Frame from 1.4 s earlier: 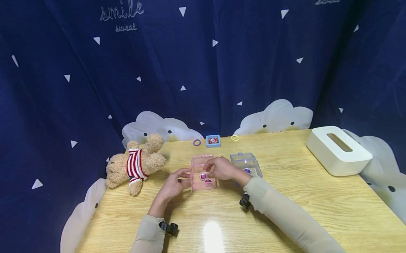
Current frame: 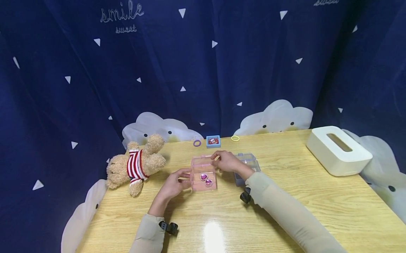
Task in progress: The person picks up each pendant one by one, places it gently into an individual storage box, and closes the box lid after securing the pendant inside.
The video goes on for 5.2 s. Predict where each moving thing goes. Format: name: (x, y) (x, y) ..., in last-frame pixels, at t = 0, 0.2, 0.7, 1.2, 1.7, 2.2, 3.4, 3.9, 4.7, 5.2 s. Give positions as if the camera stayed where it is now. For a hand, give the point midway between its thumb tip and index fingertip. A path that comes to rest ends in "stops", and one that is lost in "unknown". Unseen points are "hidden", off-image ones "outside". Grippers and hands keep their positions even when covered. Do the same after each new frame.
left hand: (194, 176) (194, 176) (194, 176) (194, 176) (194, 176) (194, 176) (193, 175) (193, 176) (192, 171) (204, 168)
right hand: (213, 161) (213, 160) (216, 157) (215, 156) (215, 155) (215, 157) (216, 169) (215, 169) (224, 160) (237, 153)

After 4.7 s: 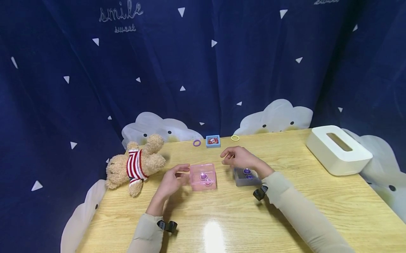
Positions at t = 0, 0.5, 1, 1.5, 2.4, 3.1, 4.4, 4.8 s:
left hand: (191, 171) (204, 168) (222, 169) (235, 171) (240, 173) stops
right hand: (224, 160) (237, 153) (249, 151) (254, 152) (255, 155) (257, 151) (260, 157) (259, 161)

